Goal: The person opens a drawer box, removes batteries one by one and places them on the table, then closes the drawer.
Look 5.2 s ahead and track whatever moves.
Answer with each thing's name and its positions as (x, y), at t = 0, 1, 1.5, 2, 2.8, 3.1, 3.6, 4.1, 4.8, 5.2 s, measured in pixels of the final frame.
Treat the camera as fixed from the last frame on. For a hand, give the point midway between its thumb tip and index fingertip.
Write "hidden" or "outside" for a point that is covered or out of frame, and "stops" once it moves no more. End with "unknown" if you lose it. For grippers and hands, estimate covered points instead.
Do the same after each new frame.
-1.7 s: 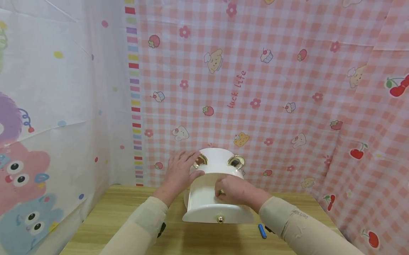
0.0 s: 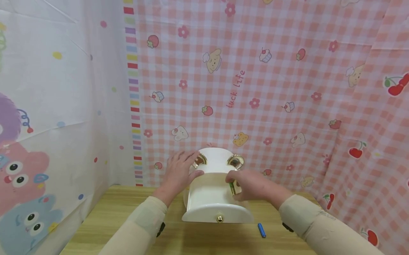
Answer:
green and yellow battery: (233, 188) (250, 173) (266, 177) (273, 188) (270, 202) (270, 205) (268, 213) (267, 225) (266, 228) (265, 228)
right hand: (228, 188) (246, 169) (261, 172) (265, 183) (263, 196) (263, 200) (262, 207) (262, 217) (261, 221) (260, 222)

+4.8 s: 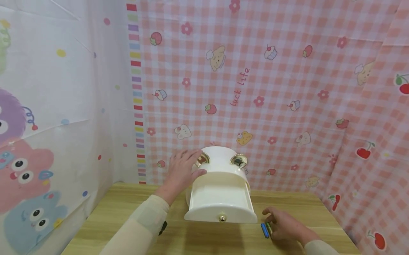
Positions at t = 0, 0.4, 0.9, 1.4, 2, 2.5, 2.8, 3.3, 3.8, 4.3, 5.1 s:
right hand: (264, 221) (263, 222) (263, 222) (262, 223) (262, 222) (260, 217) (263, 213) (258, 221) (243, 234) (231, 227) (222, 220)

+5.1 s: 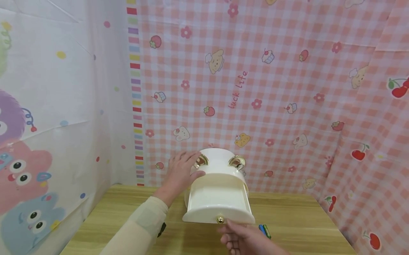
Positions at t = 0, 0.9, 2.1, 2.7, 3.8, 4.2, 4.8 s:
white arched drawer with gold knob: (219, 202) (218, 200) (218, 196) (217, 193) (218, 187) stops
right hand: (221, 221) (218, 214) (216, 205) (215, 202) (215, 193) (215, 191) (215, 188)

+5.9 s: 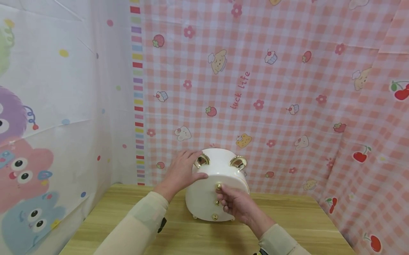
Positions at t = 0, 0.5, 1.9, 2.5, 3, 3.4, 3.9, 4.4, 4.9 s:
right hand: (217, 186) (217, 185) (215, 201) stops

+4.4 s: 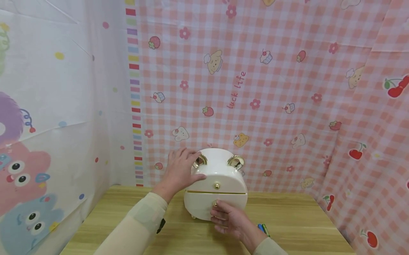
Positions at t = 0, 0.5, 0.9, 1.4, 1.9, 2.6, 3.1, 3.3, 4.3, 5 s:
white rectangular drawer with gold knob: (215, 203) (215, 203) (215, 203) (216, 203) (216, 205) (216, 206) (217, 207) (217, 208) (218, 211) (218, 214)
right hand: (213, 201) (213, 202) (213, 203) (214, 205) (214, 208) (214, 211) (215, 213) (216, 214) (216, 221) (217, 225)

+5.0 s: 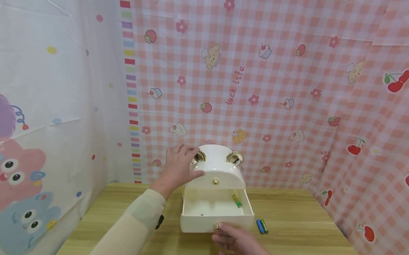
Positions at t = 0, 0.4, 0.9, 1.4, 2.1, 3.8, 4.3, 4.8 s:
right hand: (215, 222) (216, 224) (216, 225) (226, 232) (235, 201) unknown

